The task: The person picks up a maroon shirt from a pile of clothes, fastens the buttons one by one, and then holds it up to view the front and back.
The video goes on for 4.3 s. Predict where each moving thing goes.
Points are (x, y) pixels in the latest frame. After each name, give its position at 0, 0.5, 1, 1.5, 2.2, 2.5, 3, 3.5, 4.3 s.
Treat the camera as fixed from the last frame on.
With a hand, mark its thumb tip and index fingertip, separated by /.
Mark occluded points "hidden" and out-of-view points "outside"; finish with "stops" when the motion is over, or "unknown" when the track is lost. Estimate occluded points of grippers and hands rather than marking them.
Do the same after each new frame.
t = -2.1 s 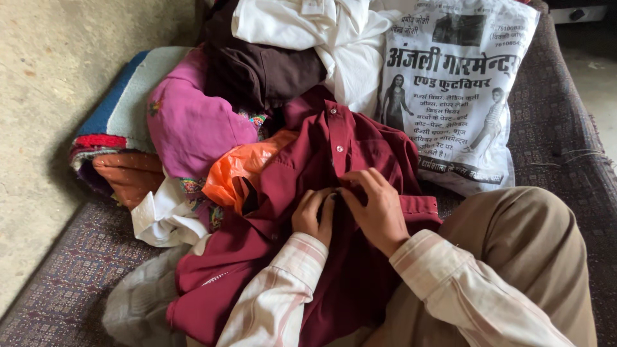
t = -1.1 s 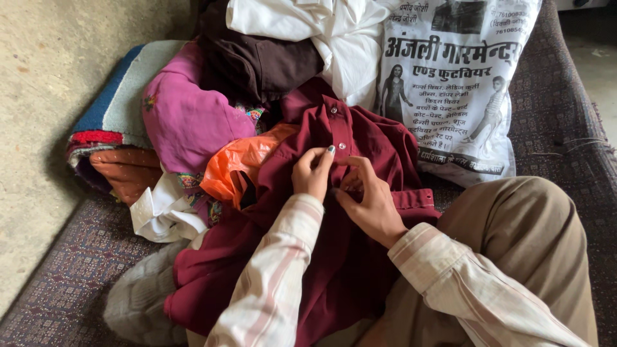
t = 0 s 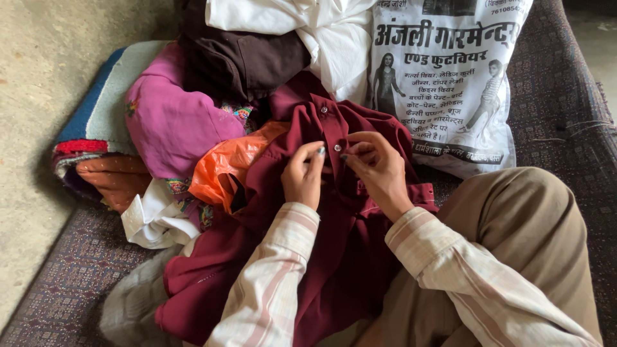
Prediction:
left hand: (321, 152)/(322, 146) (333, 199)/(325, 189) (320, 187)/(310, 185) (324, 194)/(318, 180) (322, 191)/(316, 185) (323, 190)/(318, 185) (321, 191)/(318, 188) (318, 191)/(315, 184) (323, 194)/(320, 189)
right hand: (348, 158)/(350, 142) (349, 204)/(350, 187) (338, 192)/(341, 179) (330, 185)/(335, 175) (331, 189)/(329, 176) (329, 189)/(328, 178) (334, 190)/(330, 179) (334, 191)/(328, 180) (329, 188)/(327, 176)

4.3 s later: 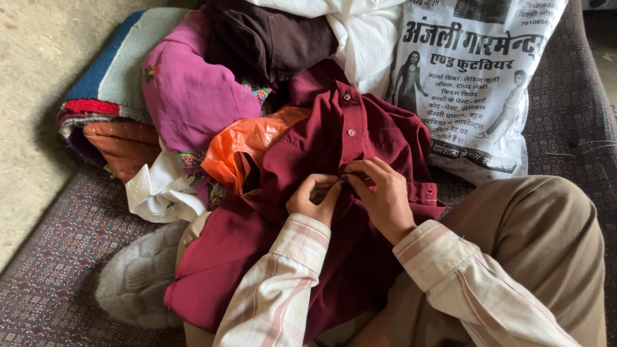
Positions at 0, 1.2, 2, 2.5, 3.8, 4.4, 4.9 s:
maroon button-up shirt: (343, 198) (340, 202) (342, 200) (346, 202) (341, 126) (359, 159) (355, 155)
left hand: (339, 184)/(336, 179) (337, 184)/(335, 182) (336, 186)/(326, 175) (340, 202)/(325, 187) outside (322, 161)/(316, 145) (318, 162)/(316, 156)
right hand: (348, 178)/(348, 166) (347, 191)/(348, 180) (355, 185)/(349, 176) (364, 208)/(365, 193) outside (394, 156)/(395, 137) (367, 140)/(371, 103)

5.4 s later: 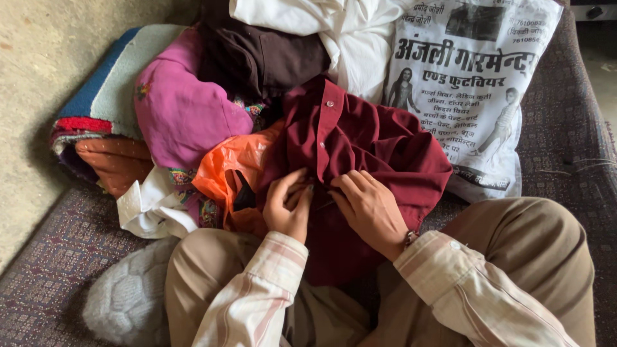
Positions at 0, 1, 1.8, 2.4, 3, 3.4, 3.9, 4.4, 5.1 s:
left hand: (310, 188)/(303, 170) (322, 199)/(314, 188) (329, 200)/(321, 200) (323, 198)/(322, 198) (323, 199)/(329, 199) (323, 199)/(326, 200) (325, 199)/(328, 199) (324, 203)/(323, 199) (329, 215)/(316, 197)
right hand: (332, 195)/(335, 184) (346, 184)/(355, 176) (339, 201)/(345, 195) (340, 204)/(339, 195) (338, 206)/(341, 196) (333, 208)/(336, 194) (333, 208)/(332, 191) (339, 206)/(331, 190) (350, 211)/(357, 193)

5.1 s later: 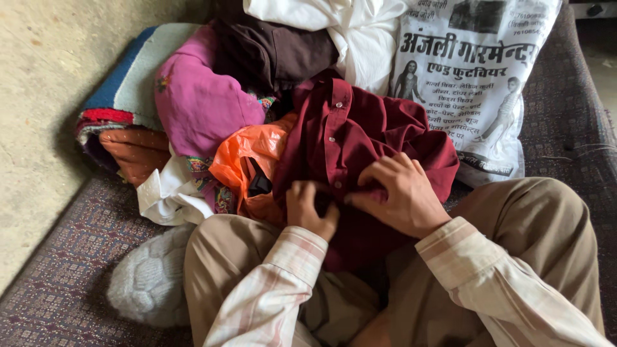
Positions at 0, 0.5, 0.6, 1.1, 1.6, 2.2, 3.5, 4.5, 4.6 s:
maroon button-up shirt: (347, 169) (366, 160) (375, 155) (371, 174) (376, 170) (363, 171) (350, 164) stops
left hand: (334, 203)/(322, 186) (317, 136)/(312, 134) (345, 130)/(330, 118) (385, 121)/(370, 113) (373, 148)/(361, 125) (336, 140)/(322, 144) (335, 180)/(334, 172) stops
right hand: (356, 197)/(363, 179) (419, 49)/(403, 39) (432, 19)/(415, 4) (420, 100)/(414, 82) (403, 132)/(408, 121) (383, 138)/(389, 132) (347, 184)/(350, 170) (349, 180)/(354, 176) (350, 181)/(354, 176)

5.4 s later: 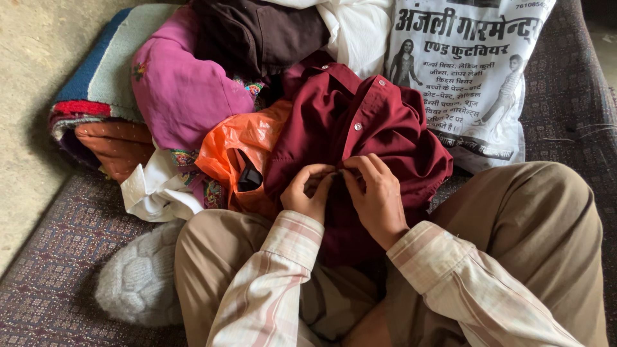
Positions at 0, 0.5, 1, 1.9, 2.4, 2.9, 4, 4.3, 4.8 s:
maroon button-up shirt: (347, 156) (347, 156) (347, 155) (346, 156) (346, 157) (346, 155) (358, 179) (350, 175) (357, 150)
left hand: (332, 176)/(330, 167) (334, 176)/(331, 169) (330, 175)/(330, 170) (328, 175)/(325, 157) (323, 179)/(316, 160) (330, 178)/(325, 169) (309, 135)/(305, 118) (288, 75)/(280, 36) (259, 99)/outside
right hand: (344, 172)/(347, 163) (346, 173)/(347, 163) (347, 177)/(343, 167) (338, 185)/(337, 166) (336, 183)/(335, 167) (343, 177)/(336, 167) (403, 137)/(398, 98) (381, 109)/(394, 41) outside

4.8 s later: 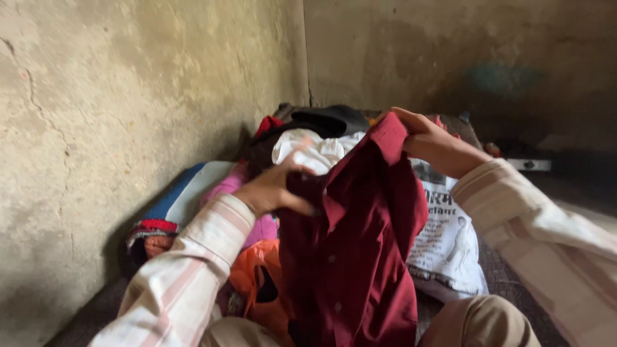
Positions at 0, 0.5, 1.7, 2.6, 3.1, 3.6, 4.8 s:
maroon button-up shirt: (352, 241) (344, 215) (337, 172) (324, 206) (346, 205) (363, 177) (344, 180)
left hand: (312, 213)/(317, 152) (305, 120)/(291, 102) (205, 45)/(212, 38) (274, 92)/(284, 97) (357, 112)/(284, 35) (255, 175)/(248, 167) (203, 67)/(199, 69)
right hand: (386, 145)/(371, 130) (397, 159)/(380, 131) (402, 129)/(399, 119) (357, 144)/(346, 106) (333, 47)/(328, 25) (412, 54)/(424, 45) (501, 58)/(493, 64)

